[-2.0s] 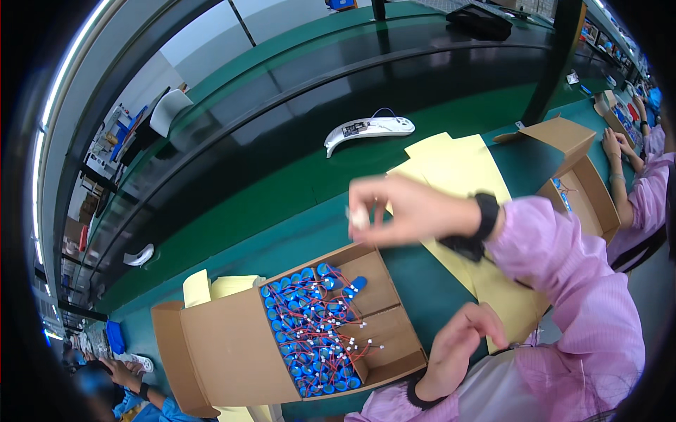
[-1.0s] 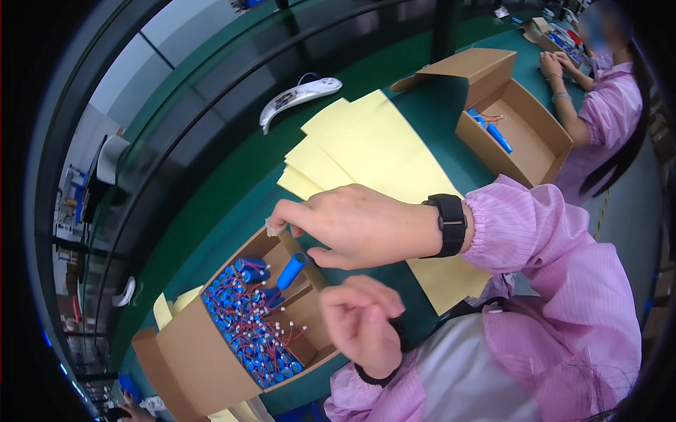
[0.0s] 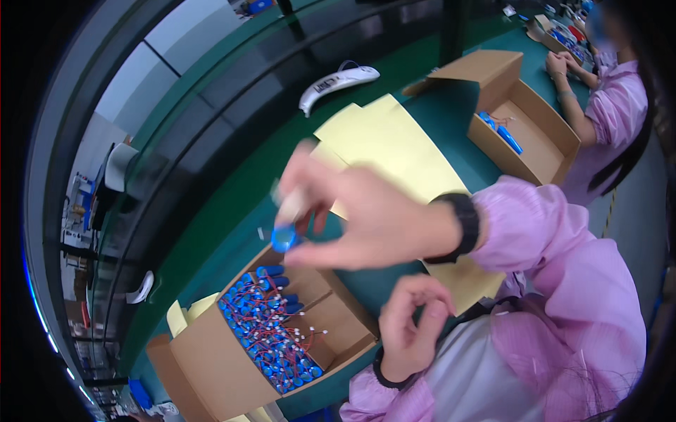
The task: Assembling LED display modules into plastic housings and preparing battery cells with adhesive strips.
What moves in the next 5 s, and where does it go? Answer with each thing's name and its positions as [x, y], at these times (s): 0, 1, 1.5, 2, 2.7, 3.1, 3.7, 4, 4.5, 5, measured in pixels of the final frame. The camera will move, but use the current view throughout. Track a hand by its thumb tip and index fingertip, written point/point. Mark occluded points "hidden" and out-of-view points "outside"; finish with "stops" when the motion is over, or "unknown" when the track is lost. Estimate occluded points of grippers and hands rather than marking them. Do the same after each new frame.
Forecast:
blue battery cell with wires: [284, 236] [469, 290] [466, 292] [467, 290] [469, 288] [470, 288] [434, 271] [396, 270] [381, 270] [385, 270]
small yellow adhesive strip: hidden hidden hidden hidden [494, 241] [498, 245] [506, 251] [444, 267] [405, 254] [398, 261]
left hand: [434, 299]/[436, 283] [483, 279]/[475, 254] [481, 281]/[474, 242] [480, 279]/[473, 239] [485, 282]/[475, 244] [486, 282]/[477, 246] [464, 257]/[455, 248] [378, 235]/[401, 221] [356, 246]/[383, 227] [355, 253]/[384, 230]
right hand: [308, 256]/[299, 205] [497, 246]/[492, 223] [503, 252]/[497, 230] [517, 247]/[512, 223] [514, 239]/[514, 223] [509, 246]/[515, 232] [508, 234]/[523, 205] [459, 224]/[487, 215] [428, 232]/[419, 188] [413, 245]/[404, 210]

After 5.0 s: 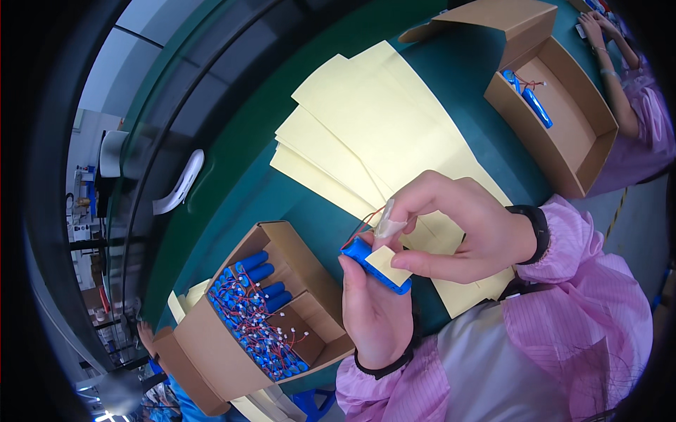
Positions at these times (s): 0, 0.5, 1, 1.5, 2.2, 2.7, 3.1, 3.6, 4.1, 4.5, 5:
blue battery cell with wires: [375, 267] [388, 264] [419, 265] [404, 271] [584, 130] [537, 116] stops
small yellow adhesive strip: [389, 265] [397, 254] hidden hidden hidden [534, 126] [534, 126] [534, 126] hidden hidden hidden
small yellow adhesive strip: hidden hidden hidden hidden hidden hidden hidden [568, 184] [423, 220] [400, 239] [427, 234]
left hand: [331, 264]/[370, 231] [349, 263]/[380, 230] [405, 257]/[439, 276] [397, 278]/[408, 240] [467, 274]/[451, 239] [478, 284]/[461, 239] [489, 293]/[488, 248] [492, 296]/[494, 266] [337, 343]/[320, 325] [261, 298]/[240, 288] [234, 295]/[224, 292]
right hand: [401, 265]/[390, 224] [400, 274]/[391, 207] [420, 282]/[386, 254] [422, 291]/[375, 220] [583, 137]/[596, 95] [554, 219]/[556, 178] [522, 245]/[515, 212] [576, 204]/[582, 181] [485, 196]/[435, 193] [461, 221]/[390, 220] [478, 229]/[452, 204]

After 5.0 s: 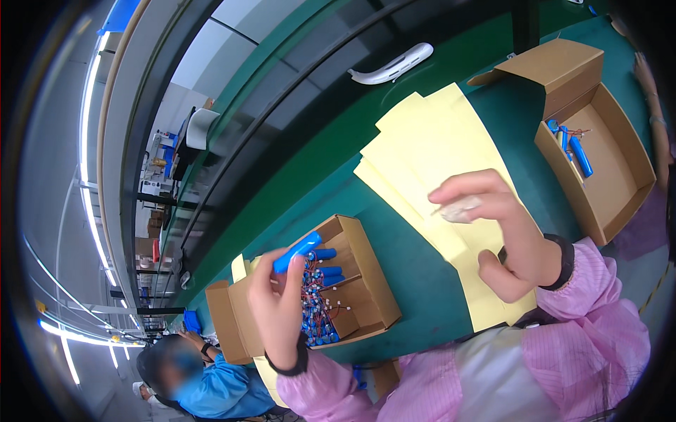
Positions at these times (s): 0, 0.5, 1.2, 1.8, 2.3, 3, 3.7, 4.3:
blue battery cell with wires: [297, 252] [453, 276] [457, 261] [460, 262] [449, 259] [503, 266] [501, 281] [498, 301]
small yellow adhesive strip: [445, 236] [499, 252] [468, 243] [465, 250] [453, 240] hidden hidden [503, 295]
left hand: [302, 261]/[294, 258] [440, 296]/[441, 260] [454, 263]/[421, 230] [456, 269]/[422, 235] [454, 265]/[420, 240] [480, 273]/[485, 259] [472, 291]/[486, 274] [484, 307]/[489, 295]
right hand: [490, 246]/[454, 214] [534, 300]/[526, 189] [510, 297]/[472, 249] [509, 291]/[473, 249] [473, 298]/[421, 242] [487, 295]/[465, 267] [489, 288]/[480, 278] [499, 312]/[496, 288]

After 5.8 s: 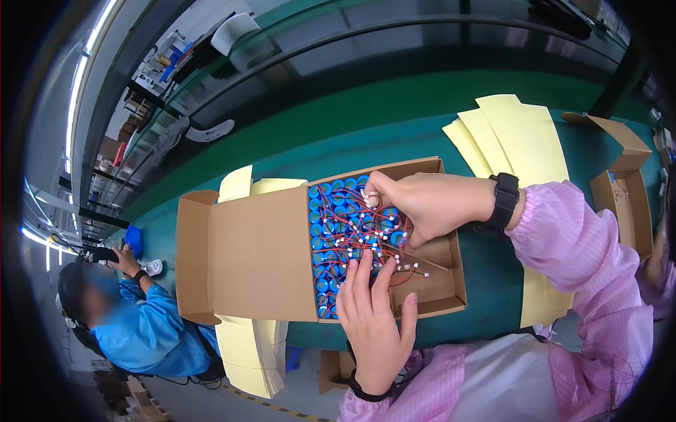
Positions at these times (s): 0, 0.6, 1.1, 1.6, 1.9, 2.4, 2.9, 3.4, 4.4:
bunch of three blue batteries: [393, 225] [479, 161] [499, 241] [503, 236] stops
yellow adhesive backing sheet: [537, 185] [537, 185] [537, 185] [537, 185] [535, 204] [532, 216] [535, 215] [537, 217] [550, 220]
left hand: [409, 295]/[389, 262] [398, 300]/[381, 266] [477, 303]/[471, 279] [539, 298]/[531, 293] [545, 292]/[526, 297] [534, 280]/[522, 286] [552, 261]/[550, 276] [551, 275]/[545, 279] [554, 282]/[551, 293]
right hand: [409, 245]/[378, 199] [483, 208]/[453, 116] [523, 248]/[525, 186] [547, 298]/[572, 236] [561, 295]/[583, 235] [596, 267]/[614, 230] [571, 300]/[576, 276] [565, 288]/[575, 264] [576, 313]/[577, 307]

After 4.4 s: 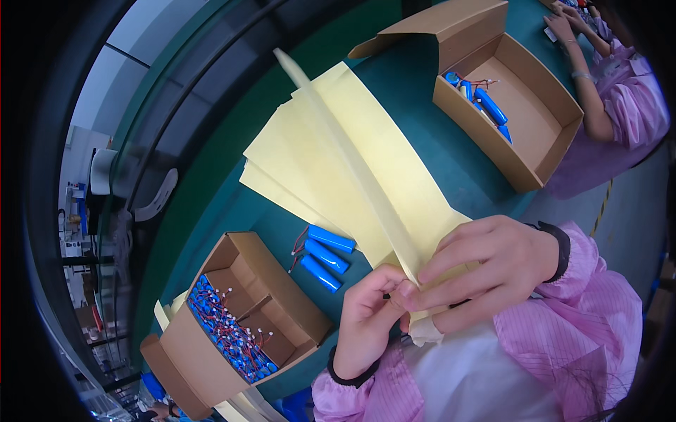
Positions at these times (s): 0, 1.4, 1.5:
yellow adhesive backing sheet: [378, 200] [400, 178] [401, 177]
left hand: [403, 282]/[415, 288] [421, 286]/[413, 286] [421, 284]/[413, 285]
right hand: [449, 310]/[431, 318] [453, 281]/[425, 288] [453, 280]/[426, 285]

